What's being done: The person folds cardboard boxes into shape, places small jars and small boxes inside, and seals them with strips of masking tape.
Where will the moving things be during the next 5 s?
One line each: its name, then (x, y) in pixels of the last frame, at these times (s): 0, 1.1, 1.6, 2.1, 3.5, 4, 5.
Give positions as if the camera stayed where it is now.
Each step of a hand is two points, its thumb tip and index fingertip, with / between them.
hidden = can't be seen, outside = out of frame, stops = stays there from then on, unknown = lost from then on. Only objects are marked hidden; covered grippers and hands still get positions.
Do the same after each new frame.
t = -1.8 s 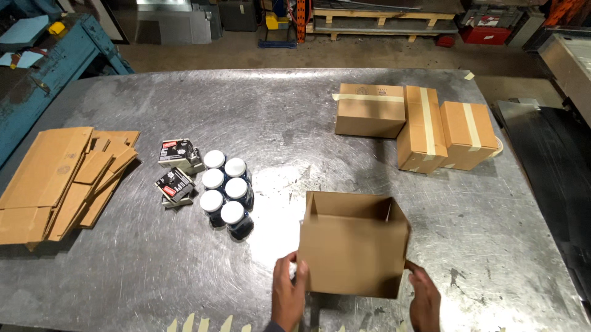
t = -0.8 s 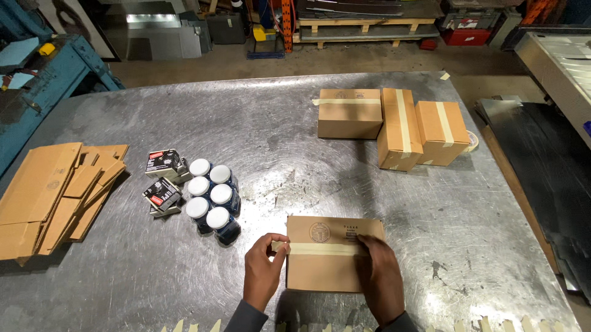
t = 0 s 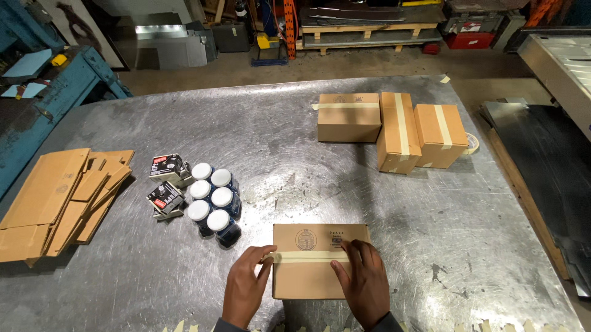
cardboard box with printed round stamp: (319, 261) (318, 260) (316, 256) (316, 256) (321, 254) (321, 254) (331, 251)
masking tape strip: (312, 256) (317, 254) (314, 249) (321, 250) (317, 247) (318, 247) (249, 207)
left hand: (269, 260)/(274, 245) (316, 270)/(315, 253) (310, 263)/(312, 250) (318, 263)/(315, 240) (365, 262)/(361, 264) (356, 259)/(356, 256) (242, 196)/(246, 194)
right hand: (334, 262)/(342, 243) (370, 267)/(368, 264) (362, 259)/(359, 260) (385, 260)/(384, 266) (379, 281)/(402, 269) (366, 277)/(408, 243) (355, 266)/(352, 245)

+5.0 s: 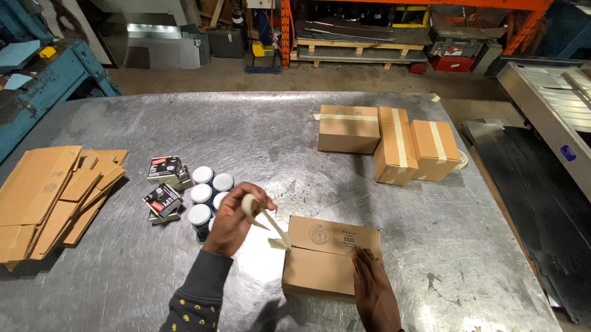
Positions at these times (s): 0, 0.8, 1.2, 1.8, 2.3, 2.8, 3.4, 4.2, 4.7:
cardboard box with printed round stamp: (331, 258) (337, 249) (337, 249) (337, 249) (337, 249) (337, 249) (337, 249) (339, 267) (340, 278)
masking tape strip: (262, 212) (239, 279) outside outside outside outside outside outside hidden
left hand: (255, 201)/(258, 199) (229, 269)/(224, 283) outside outside outside outside outside (285, 287)/(299, 281) (319, 298)/(329, 283)
right hand: (356, 274)/(352, 253) (248, 303)/(259, 267) outside outside outside/(150, 327) outside/(153, 316) (256, 311)/(259, 299) (386, 283)/(364, 282) (336, 304)/(341, 291)

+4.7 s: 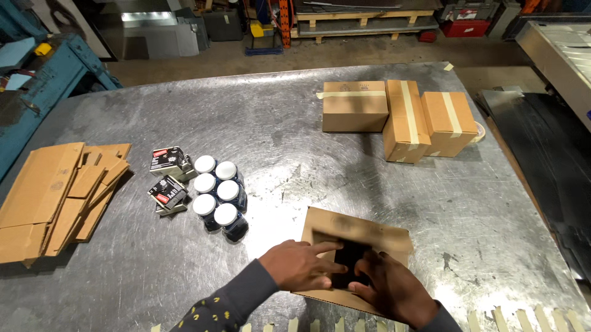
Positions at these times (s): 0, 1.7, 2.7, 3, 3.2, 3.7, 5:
cardboard box with printed round stamp: (356, 263) (212, 277) (53, 203) (70, 205) (49, 207) (46, 198) (46, 198)
left hand: (334, 286)/(344, 270) outside/(113, 331) outside/(1, 262) (38, 249)/(31, 251) (26, 245)/outside (230, 216)/(227, 206) (415, 145)/(404, 132)
right hand: (352, 290)/(357, 277) (291, 243)/(286, 243) (83, 188)/(112, 159) (97, 199)/(116, 184) (117, 208)/(134, 191) (269, 218)/(272, 209) (417, 146)/(421, 145)

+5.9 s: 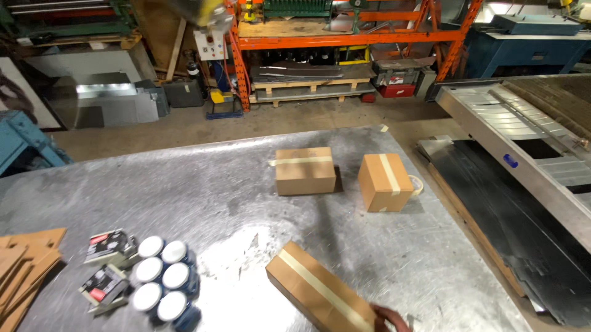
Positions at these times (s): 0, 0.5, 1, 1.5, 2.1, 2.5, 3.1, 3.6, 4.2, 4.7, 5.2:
long narrow cardboard box: (321, 293) (310, 290) outside outside outside outside stops
long masking tape strip: (323, 290) (323, 290) (323, 290) (323, 290) (323, 290) (323, 290) (298, 328) (295, 331) outside stops
right hand: (377, 317)/(372, 305) (368, 307)/(366, 290) (366, 318)/(362, 321) (358, 315)/(357, 323) outside outside outside outside outside outside outside

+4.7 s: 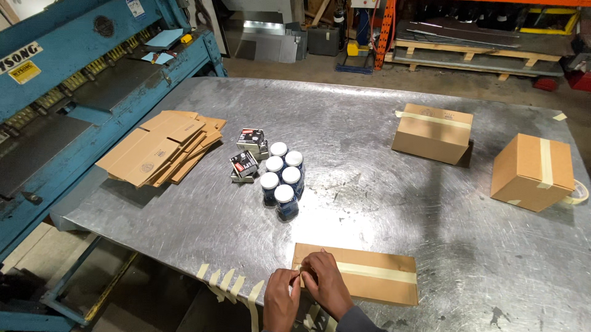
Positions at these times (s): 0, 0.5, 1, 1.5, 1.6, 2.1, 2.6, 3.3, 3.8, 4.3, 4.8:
long narrow cardboard box: (356, 274) (355, 275) (354, 275) (354, 274) (355, 275) (350, 269) (343, 258) (349, 253) stops
long masking tape strip: (356, 269) (356, 270) (356, 270) (372, 273) (348, 264) (426, 260) (483, 275) (477, 290) (298, 288) (191, 302) (189, 297)
left hand: (298, 279)/(298, 276) (303, 281)/(304, 280) (295, 271)/(296, 273) (321, 287)/(312, 264) (326, 286)/(319, 261) (354, 294)/(350, 257) (328, 282)/(339, 247) (404, 324)/(406, 281) (296, 303)/(311, 310) (189, 321)/(191, 328) (193, 307)/(190, 319)
right hand: (303, 272)/(303, 268) (309, 271)/(309, 256) (310, 267)/(309, 267) (334, 266)/(331, 264) (352, 263)/(348, 258) (481, 249)/(468, 246) (576, 275)/(560, 279) (465, 288)/(474, 290) (303, 261)/(307, 250) (208, 268)/(210, 271) (202, 265)/(210, 265)

